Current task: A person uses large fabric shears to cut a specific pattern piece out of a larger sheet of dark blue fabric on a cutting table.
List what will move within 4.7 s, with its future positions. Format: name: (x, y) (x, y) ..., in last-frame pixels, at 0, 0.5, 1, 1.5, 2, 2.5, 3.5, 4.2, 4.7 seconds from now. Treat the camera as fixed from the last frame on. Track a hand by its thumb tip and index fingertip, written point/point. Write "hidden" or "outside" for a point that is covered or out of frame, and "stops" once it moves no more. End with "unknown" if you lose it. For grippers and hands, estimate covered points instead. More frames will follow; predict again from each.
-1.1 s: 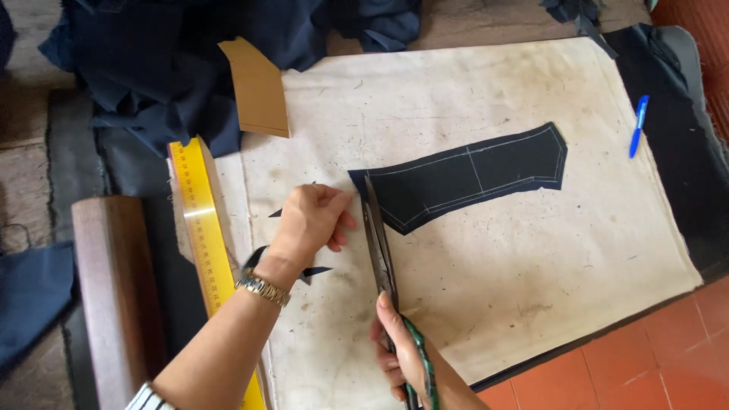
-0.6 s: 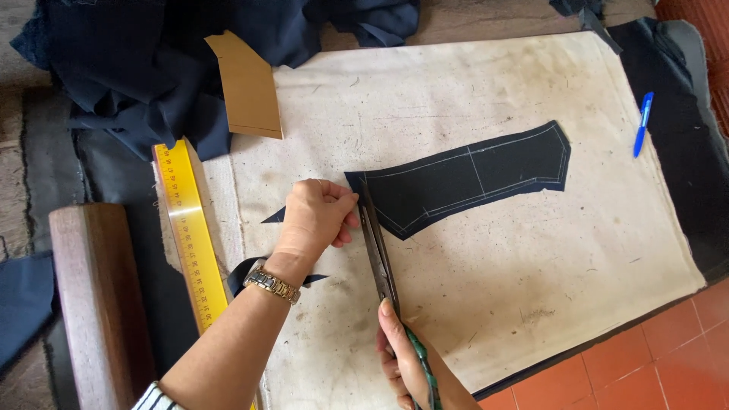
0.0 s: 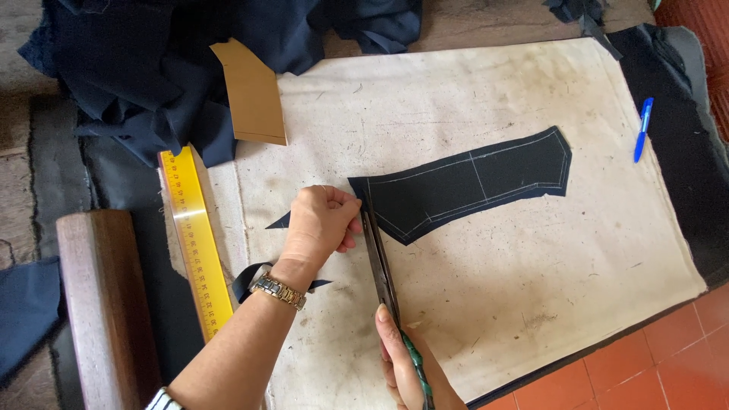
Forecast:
large green-handled fabric shears: (387, 296) (382, 291) (454, 289) (586, 215) (691, 165) (684, 163) (677, 167) (677, 167) hidden
dark chalk-marked fabric pattern piece: (473, 181) (473, 181) (473, 181) (473, 181) (473, 181) (473, 181) (473, 181) (477, 200) (402, 291)
small bunch of dark fabric offcuts: (296, 281) (296, 281) (288, 259) (300, 297) (516, 101) (608, 5) hidden hidden hidden
left hand: (356, 203)/(359, 215) (350, 212)/(356, 222) (316, 229)/(300, 210) (302, 303)/(304, 313) (534, 97)/(527, 101) (592, 18)/outside (400, 216)/(355, 217) (385, 232)/(357, 252) outside
right hand: (375, 302)/(373, 358) (367, 286)/(368, 338) (456, 294)/(455, 342) (596, 224)/(587, 259) (699, 185)/(697, 214) (673, 175)/(684, 174) (547, 158)/(569, 141) (549, 165)/(548, 158) (502, 182)/(492, 171)

